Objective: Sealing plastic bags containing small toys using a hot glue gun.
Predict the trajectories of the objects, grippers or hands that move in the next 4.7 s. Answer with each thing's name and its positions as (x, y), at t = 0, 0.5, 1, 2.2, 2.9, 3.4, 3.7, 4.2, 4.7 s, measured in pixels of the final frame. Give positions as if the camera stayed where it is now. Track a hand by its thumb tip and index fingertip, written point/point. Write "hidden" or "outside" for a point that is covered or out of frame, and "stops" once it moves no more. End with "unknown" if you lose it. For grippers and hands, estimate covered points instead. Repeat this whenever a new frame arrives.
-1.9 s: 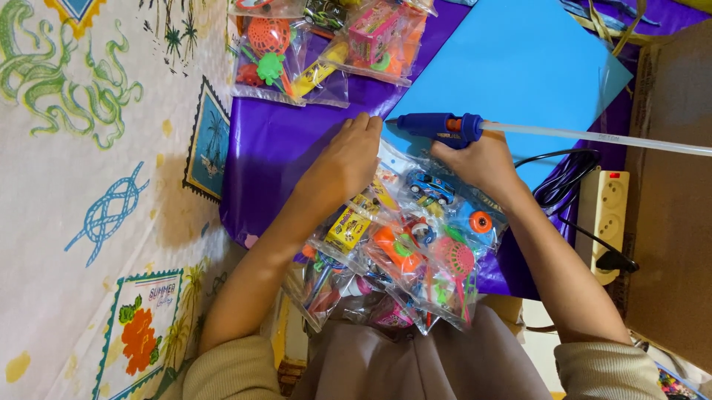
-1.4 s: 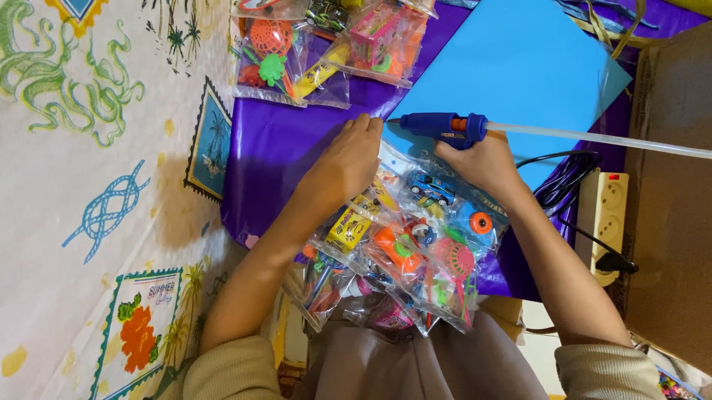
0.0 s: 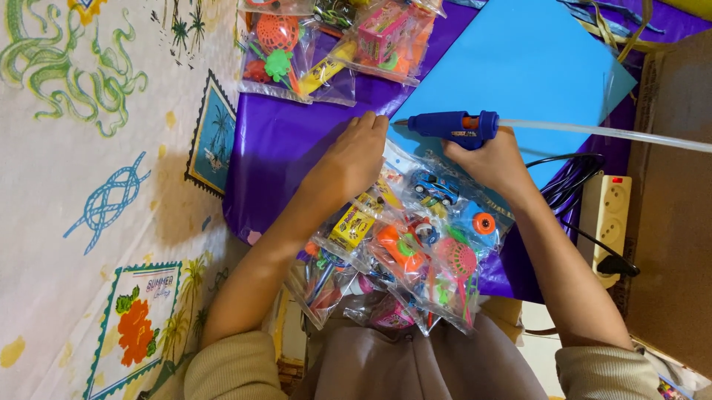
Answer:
blue hot glue gun: (456, 127) (449, 125) (448, 126) (450, 131) (443, 122) (483, 124) (486, 132) (479, 137) (489, 127)
left hand: (374, 156)/(381, 132) (375, 154)/(381, 130) (375, 156)/(381, 130) (378, 157)/(381, 131) (378, 158)/(384, 129) (377, 158)/(384, 123) (380, 160)/(387, 115) (384, 156)/(392, 112) (387, 157)/(387, 125)
right hand: (439, 130)/(458, 148) (433, 132)/(453, 144) (434, 133)/(455, 145) (439, 145)/(455, 145) (433, 138)/(473, 152) (472, 136)/(509, 157) (463, 144)/(480, 153) (460, 153)/(466, 152) (460, 140)/(462, 150)

